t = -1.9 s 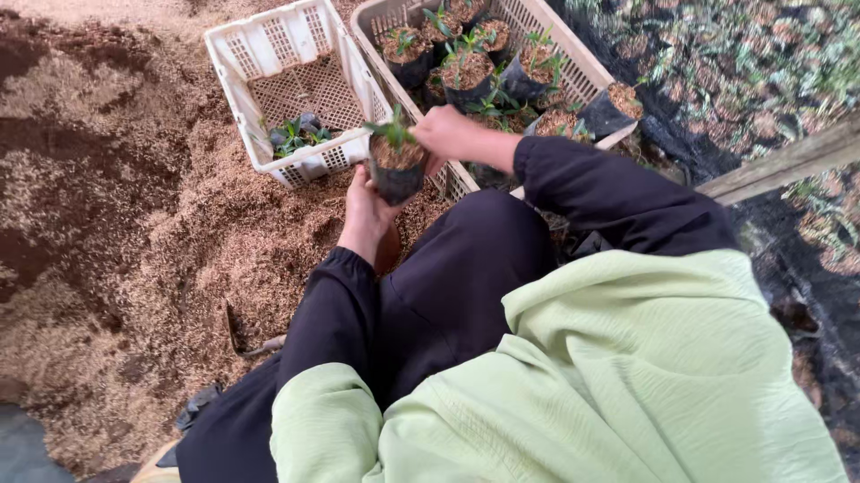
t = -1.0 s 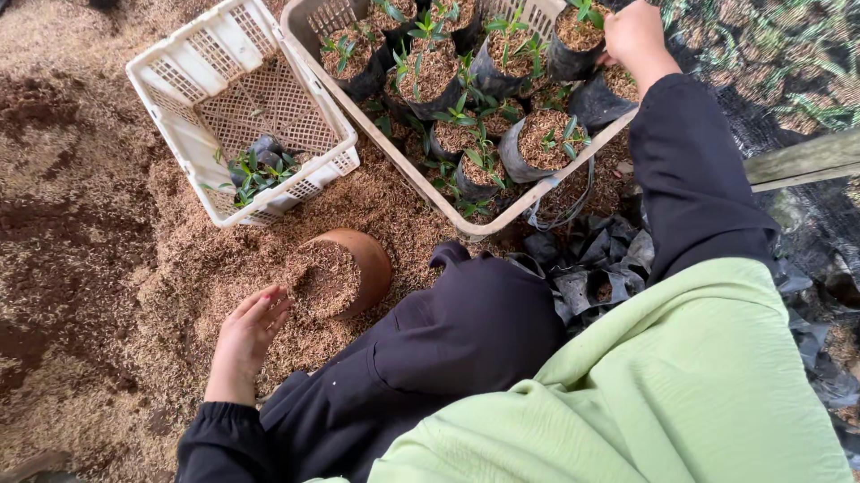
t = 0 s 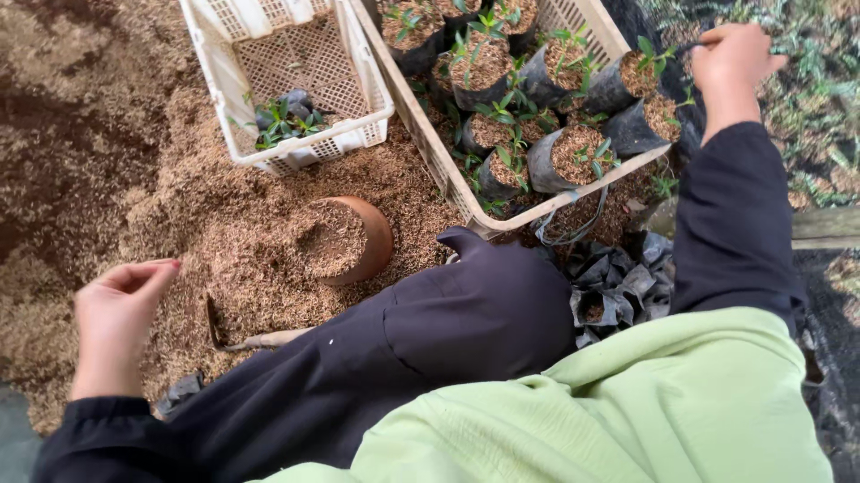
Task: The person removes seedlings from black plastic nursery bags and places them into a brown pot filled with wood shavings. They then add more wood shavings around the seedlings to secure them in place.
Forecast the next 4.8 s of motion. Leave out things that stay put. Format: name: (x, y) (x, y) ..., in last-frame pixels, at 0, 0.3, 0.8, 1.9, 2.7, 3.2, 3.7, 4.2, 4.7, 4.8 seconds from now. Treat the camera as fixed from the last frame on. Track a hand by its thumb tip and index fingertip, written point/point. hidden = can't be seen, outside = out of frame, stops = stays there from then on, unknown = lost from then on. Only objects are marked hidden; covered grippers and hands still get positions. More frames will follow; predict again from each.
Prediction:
flattened black nursery bag: hidden hidden hidden (128, 392) (80, 466) hidden hidden hidden hidden hidden
black plastic nursery bag: hidden hidden (171, 431) (171, 431) (171, 431) (171, 431) (158, 418) (182, 407) (134, 351) (133, 323)
crumpled black nursery bag: hidden hidden (177, 396) (177, 396) (177, 396) (177, 396) (177, 396) (177, 396) (148, 382) (141, 379)
left hand: (169, 270)/(169, 267) (116, 317)/(124, 309) (234, 391)/(215, 378) (115, 410)/(139, 417) outside outside (121, 462)/(122, 457) (122, 442)/(123, 441) (19, 432)/(55, 418) (8, 417)/(41, 402)
right hand: (693, 42)/(689, 36) (605, 33)/(603, 29) (348, 168)/(332, 165) (312, 245)/(306, 238) (212, 319)/(206, 313) (308, 248)/(302, 244) (336, 231)/(329, 223) (381, 216)/(375, 209) (240, 327)/(233, 316) (194, 356)/(186, 343)

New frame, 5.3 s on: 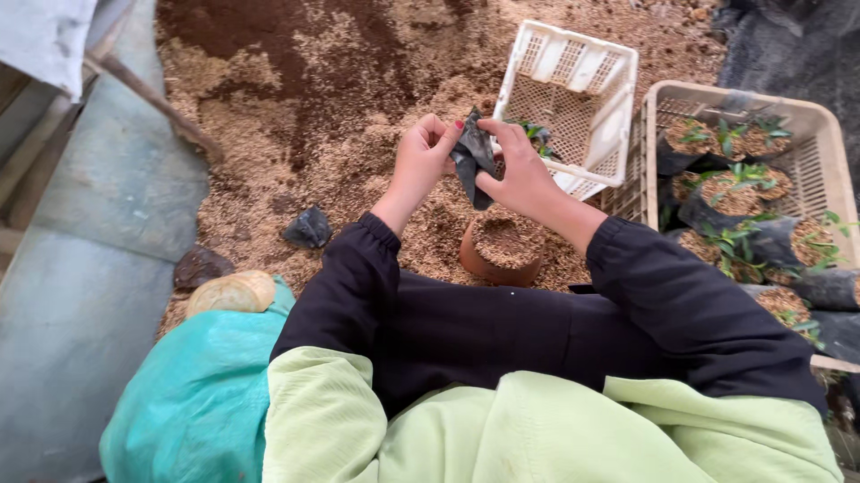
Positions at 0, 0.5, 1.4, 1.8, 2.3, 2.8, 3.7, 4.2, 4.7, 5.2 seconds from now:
black plastic nursery bag: (473, 158) (504, 138) (506, 161) (556, 177) (751, 235) outside (708, 170) (528, 118) (449, 190) (406, 207)
left hand: (457, 123)/(449, 143) (515, 156)/(493, 118) (482, 156)/(487, 147) (538, 174)/(555, 154) (763, 242)/(806, 234) outside (709, 184)/(728, 173) (507, 153)/(519, 137) (425, 160)/(432, 161) (391, 178)/(390, 176)
right hand: (478, 174)/(480, 123) (525, 139)/(535, 135) (536, 150)/(539, 136) (590, 166)/(593, 143) (770, 276)/(784, 269) outside (720, 158)/(712, 154) (506, 134)/(499, 120) (449, 163)/(437, 160) (432, 212)/(429, 212)

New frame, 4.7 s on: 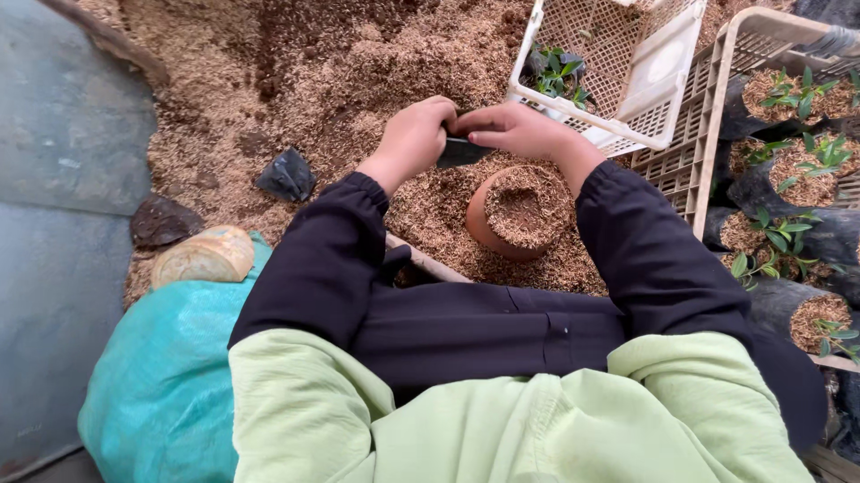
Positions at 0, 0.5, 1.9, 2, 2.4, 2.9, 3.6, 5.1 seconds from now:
black plastic nursery bag: (461, 148) (404, 143) (432, 130) (442, 132) (447, 128) (447, 132) (449, 131) (451, 148)
left hand: (438, 125)/(448, 126) (389, 133)/(387, 129) (409, 129)/(416, 120) (417, 130)/(427, 117) (427, 133)/(436, 119) (431, 135)/(440, 130) (430, 132)/(440, 125) (439, 139)/(443, 121)
right hand: (472, 135)/(456, 127) (439, 178)/(434, 176) (471, 127)/(475, 112) (474, 124)/(480, 112) (486, 125)/(485, 116) (547, 105)/(535, 98) (492, 133)/(488, 126) (444, 116)/(444, 111)

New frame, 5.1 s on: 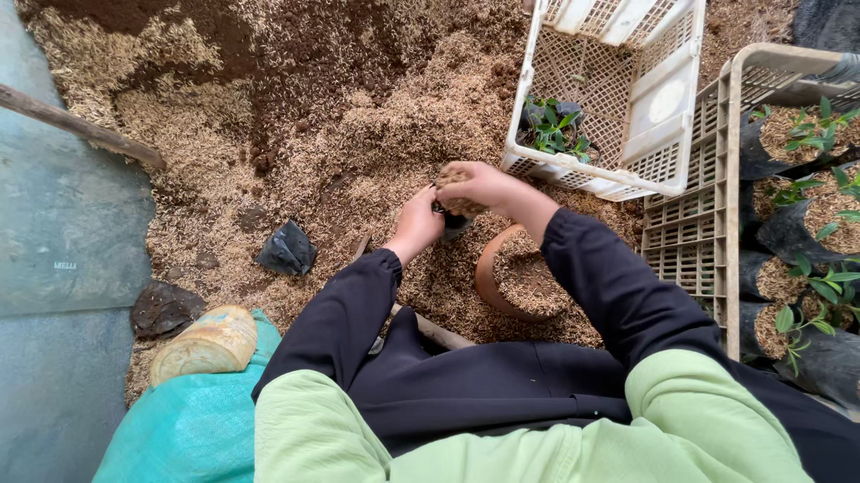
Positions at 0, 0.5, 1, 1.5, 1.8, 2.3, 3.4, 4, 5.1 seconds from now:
black plastic nursery bag: (451, 219) (446, 207) (446, 215) (505, 216) (556, 288) (551, 281) (551, 285) (547, 276) (548, 276)
left hand: (438, 212)/(441, 192) (426, 217)/(430, 189) (424, 217)/(430, 191) (482, 231)/(490, 200) (545, 286)/(552, 259) (544, 269)/(562, 243) (547, 265)/(563, 258) (539, 260)/(555, 251) (533, 274)/(547, 254)
right hand: (440, 195)/(441, 186) (463, 225)/(471, 178) (471, 226)/(462, 197) (531, 209)/(524, 177) (568, 274)/(555, 252) (580, 301)/(567, 279) (581, 294)/(577, 291) (572, 282)/(564, 275) (570, 290)/(562, 284)

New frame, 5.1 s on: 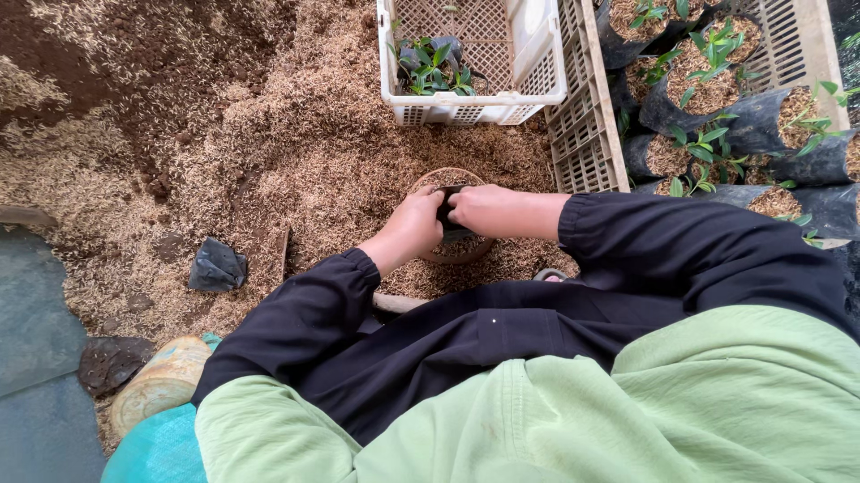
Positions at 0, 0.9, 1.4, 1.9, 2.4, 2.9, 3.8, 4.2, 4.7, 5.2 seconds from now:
green seedling with root ball: hidden hidden (446, 59) (439, 55) (474, 66) (484, 114) (454, 139) (439, 138) (420, 122) (396, 137)
small black seedling bag: hidden hidden (450, 68) (443, 64) (468, 84) (485, 141) (461, 169) (445, 164) (438, 143) (436, 149)
left hand: (433, 219)/(441, 197) (458, 249)/(454, 229) (447, 238)/(449, 238) (444, 238)/(444, 237) (461, 149)/(443, 106) (526, 156)/(486, 101) (431, 137)/(440, 114) (337, 128)/(313, 96) (451, 128)/(417, 94) (391, 100)/(421, 97)
right hand: (471, 224)/(463, 220) (489, 116)/(472, 126) (449, 53)/(456, 55) (455, 42)/(459, 58) (503, 65)/(503, 73) (546, 102)/(531, 113) (490, 190)/(460, 130) (476, 187)/(452, 134) (440, 183)/(453, 121) (444, 187)/(454, 122)

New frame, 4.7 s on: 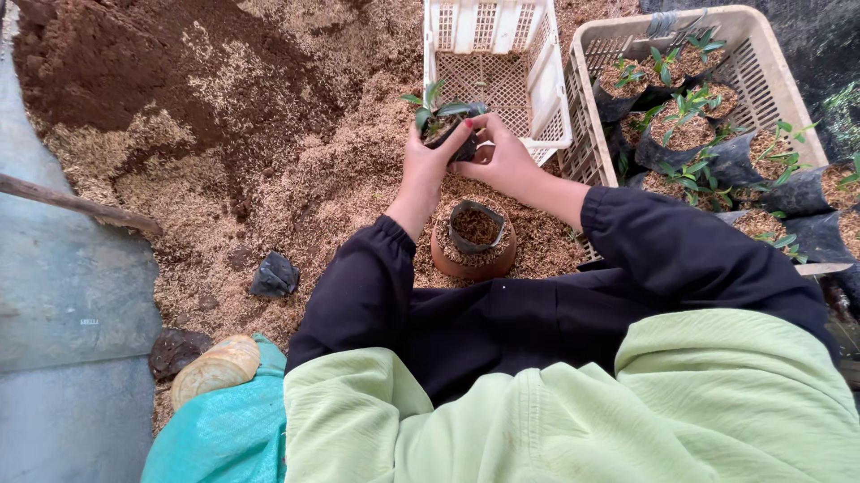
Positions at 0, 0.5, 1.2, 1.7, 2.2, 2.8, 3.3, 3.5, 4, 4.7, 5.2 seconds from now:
green seedling with root ball: (445, 126) (427, 127) (416, 142) (418, 142) (434, 140) (435, 142) (445, 148) (449, 155) (451, 146) (440, 151) (412, 158)
small black seedling bag: (457, 140) (453, 134) (442, 145) (439, 144) (444, 149) (439, 153) (449, 159) (452, 164) (455, 150) (520, 101) (779, 308)
left hand: (465, 126)/(445, 111) (426, 104)/(446, 108) (411, 112)/(433, 117) (407, 114)/(440, 118) (410, 120)/(450, 122) (408, 121)/(449, 122) (422, 129)/(452, 128) (427, 129)/(458, 132) (421, 129)/(454, 122) (410, 132)/(447, 131) (384, 142)/(421, 144)
right hand: (457, 168)/(469, 129) (458, 162)/(464, 113) (453, 171)/(436, 131) (466, 164)/(439, 134) (469, 156)/(441, 132) (464, 172)/(420, 137) (467, 182)/(434, 148) (468, 184)/(442, 151) (474, 163)/(463, 126) (544, 87)/(544, 73) (812, 305)/(815, 301)

